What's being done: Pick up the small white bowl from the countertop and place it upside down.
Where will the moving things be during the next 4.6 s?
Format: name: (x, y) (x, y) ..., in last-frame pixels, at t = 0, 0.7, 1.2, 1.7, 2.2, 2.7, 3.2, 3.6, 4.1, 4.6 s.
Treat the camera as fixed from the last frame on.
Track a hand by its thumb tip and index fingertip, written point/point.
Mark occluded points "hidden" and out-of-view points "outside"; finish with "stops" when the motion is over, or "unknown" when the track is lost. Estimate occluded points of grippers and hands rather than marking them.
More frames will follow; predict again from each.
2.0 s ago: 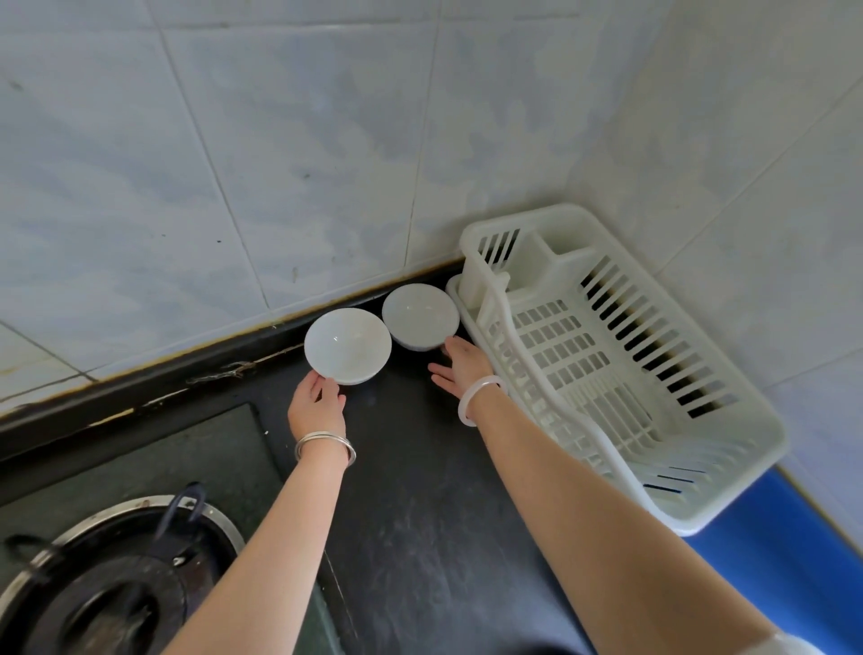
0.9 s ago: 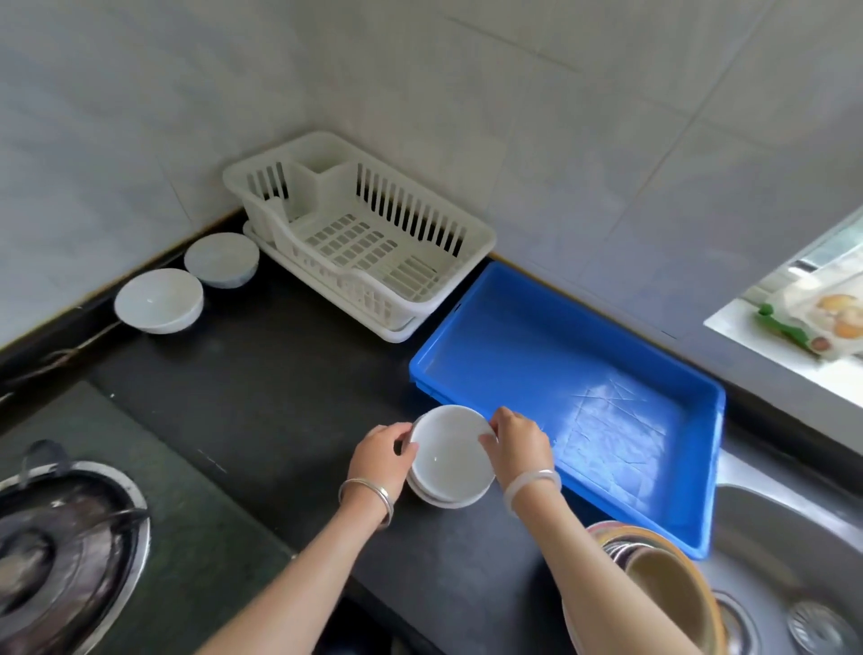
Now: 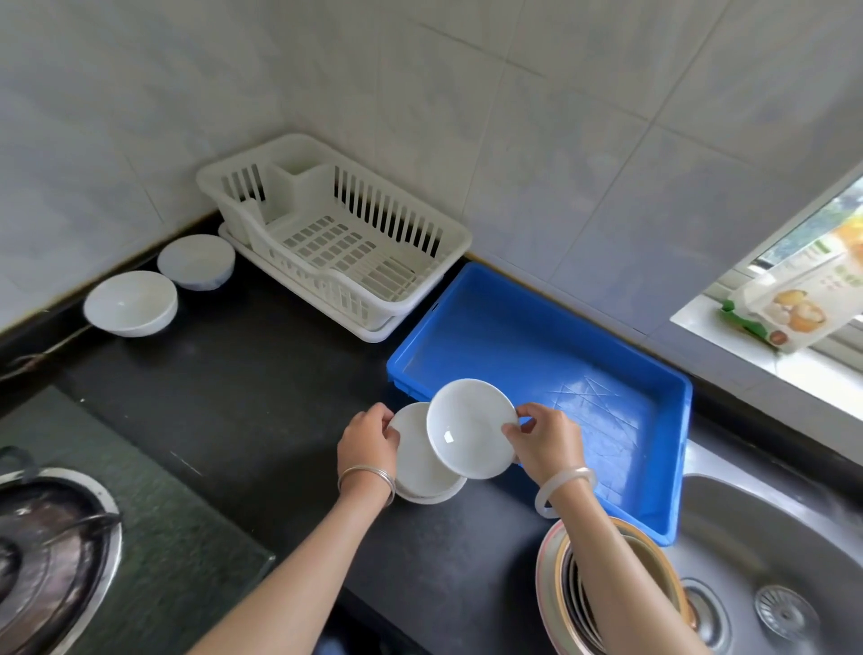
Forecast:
small white bowl: (472, 428) (336, 349) (272, 323) (262, 315) (251, 301) (243, 294) stops
small white bowl: (422, 452) (250, 383) (191, 360) (187, 355) (184, 348) stops
small white bowl: hidden (426, 468) (426, 468) (426, 468) (426, 468) (426, 468) (426, 468) (426, 468) (424, 454) (450, 432)
left hand: (386, 425)/(394, 425) (200, 397)/(201, 385) (155, 384)/(146, 376) (161, 380)/(148, 374) (170, 372)/(158, 372) (171, 373)/(158, 371) (246, 398)/(244, 389) (374, 435)/(371, 417) (386, 458)/(382, 436) (384, 460)/(385, 436)
right hand: (510, 423)/(506, 423) (375, 347)/(371, 342) (306, 333)/(308, 325) (291, 328)/(299, 319) (273, 321)/(284, 303) (265, 311)/(279, 297) (342, 336)/(335, 337) (463, 428)/(471, 427) (474, 449)/(474, 456) (495, 424)/(492, 434)

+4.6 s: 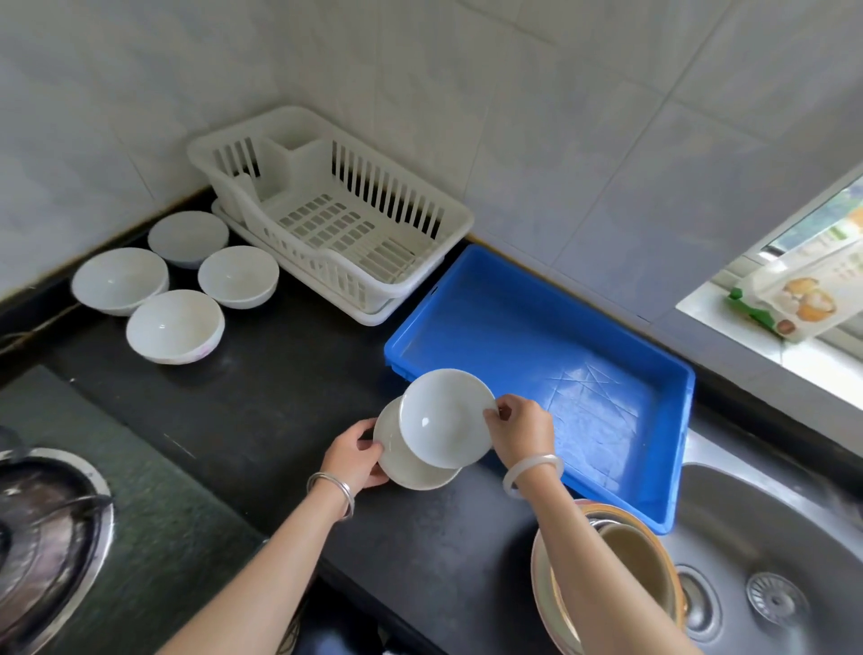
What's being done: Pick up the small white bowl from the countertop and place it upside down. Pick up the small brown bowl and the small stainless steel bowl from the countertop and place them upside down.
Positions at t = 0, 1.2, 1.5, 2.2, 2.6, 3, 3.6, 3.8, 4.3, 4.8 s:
small white bowl: (448, 417) (315, 331) (303, 326) (292, 320) stops
larger white bowl: (411, 450) (233, 391) (236, 385) (227, 378) stops
small brown bowl: (636, 563) (636, 563) (636, 563) (636, 563) (636, 563) (636, 563) (642, 591) (660, 597) (709, 600) (626, 507)
small brown bowl: hidden hidden hidden hidden hidden hidden hidden hidden (616, 582) (523, 479)
left hand: (380, 445)/(381, 421) (188, 420)/(180, 401) (192, 413)/(183, 394) (198, 418)/(199, 412) (380, 445)/(386, 436) (585, 534)/(579, 516) (592, 547)/(591, 531) (589, 536)/(590, 531) (597, 530)/(595, 540) (481, 459)/(481, 468)
right hand: (494, 411)/(491, 421) (349, 342)/(345, 337) (333, 336)/(333, 333) (327, 339)/(331, 335) (452, 389)/(440, 393) (652, 548)/(649, 542) (678, 580)/(686, 584) (694, 589)/(706, 598) (730, 613)/(726, 600) (653, 512)/(651, 498)

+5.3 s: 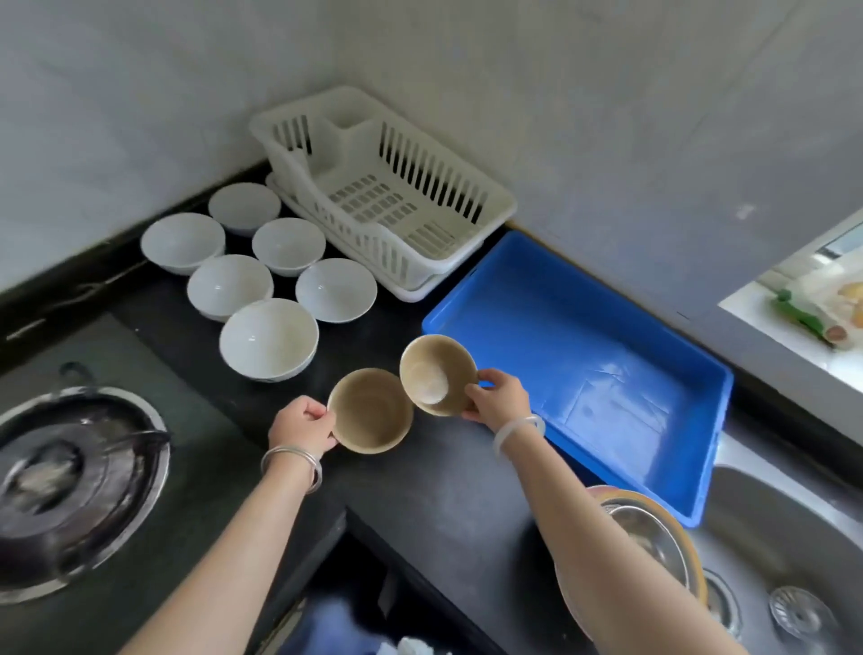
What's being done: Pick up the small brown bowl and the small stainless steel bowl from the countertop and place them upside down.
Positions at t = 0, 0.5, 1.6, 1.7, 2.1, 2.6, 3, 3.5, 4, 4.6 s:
small brown bowl: (438, 374) (381, 347) stops
small brown bowl: (369, 411) (321, 401) stops
small stainless steel bowl: (647, 540) (647, 540) (647, 540) (647, 540) (647, 540) (647, 540) (657, 575) (712, 589) (715, 524) (477, 416)
stainless steel bowl: hidden hidden hidden hidden hidden hidden hidden (627, 572) (608, 503) (405, 469)
left hand: (327, 417)/(328, 419) (286, 420)/(284, 418) (284, 414)/(281, 402) (283, 413)/(282, 398) (425, 409)/(430, 403) (600, 518)/(603, 503) (603, 514)/(608, 506) (618, 529)/(621, 528) (574, 470)/(575, 471) (366, 459)/(369, 449)
right hand: (470, 387)/(466, 376) (412, 358)/(414, 348) (404, 359)/(408, 355) (416, 358)/(414, 354) (551, 434)/(540, 436) (686, 583)/(677, 582) (682, 579)/(694, 593) (731, 618)/(749, 632) (735, 548)/(743, 543) (512, 423)/(511, 418)

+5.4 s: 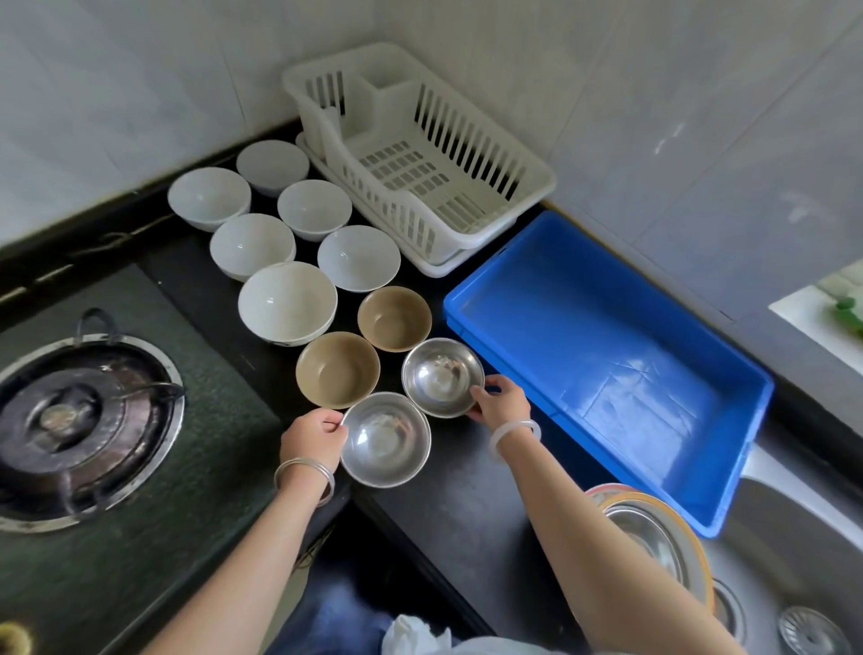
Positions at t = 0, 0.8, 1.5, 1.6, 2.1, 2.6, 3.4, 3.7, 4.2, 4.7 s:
small stainless steel bowl: (645, 540) (645, 540) (645, 540) (645, 540) (667, 586) (685, 594) (780, 595) (685, 500) (529, 431) (518, 436)
stainless steel bowl: hidden hidden hidden hidden hidden (605, 572) (670, 545) (570, 504) (471, 513) (465, 513)
left hand: (341, 430)/(348, 422) (370, 414)/(380, 401) (601, 523)/(601, 510) (598, 525)/(600, 507) (606, 532)/(603, 507) (604, 521)/(607, 502) (645, 475)/(650, 481) (534, 446)/(540, 444) (441, 460)/(454, 461) (437, 452)/(450, 453)
right hand: (473, 386)/(478, 379) (538, 417)/(527, 410) (665, 598)/(697, 599) (663, 595)/(702, 597) (699, 607)/(715, 613) (718, 613)/(717, 624) (807, 608)/(802, 597) (713, 499)/(718, 495) (572, 438)/(564, 431) (560, 460)/(550, 454)

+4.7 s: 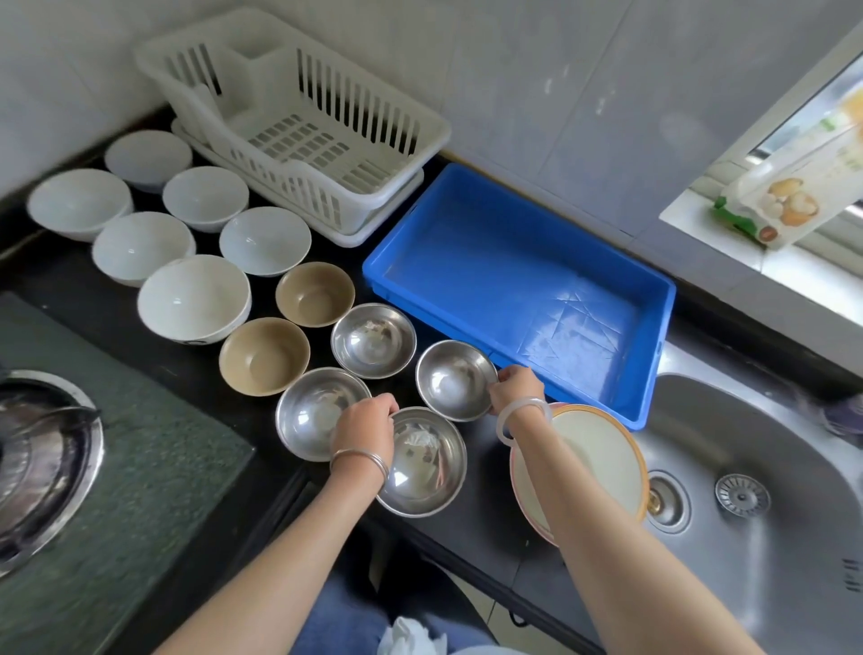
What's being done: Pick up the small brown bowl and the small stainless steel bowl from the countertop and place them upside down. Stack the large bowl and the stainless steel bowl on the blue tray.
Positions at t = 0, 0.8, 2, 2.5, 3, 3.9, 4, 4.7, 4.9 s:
stainless steel bowl: (418, 462) (417, 459) (403, 446) stops
large bowl with orange rim: (584, 470) (584, 470) (581, 471) (564, 463) (659, 483) (692, 606) (693, 605) (705, 608) (705, 608)
left hand: (380, 412)/(394, 410) (373, 412)/(398, 396) (529, 440)/(522, 436) (509, 415)/(503, 420) (586, 419)/(585, 425) (627, 535)/(620, 528) (626, 534)/(620, 527) (584, 462)/(581, 442) (534, 440)/(532, 409)
right hand: (500, 393)/(490, 390) (483, 388)/(482, 384) (620, 501)/(617, 488) (594, 498)/(593, 492) (690, 537)/(681, 528) outside/(707, 635) outside/(706, 636) (711, 536)/(705, 521) (623, 469)/(626, 458)

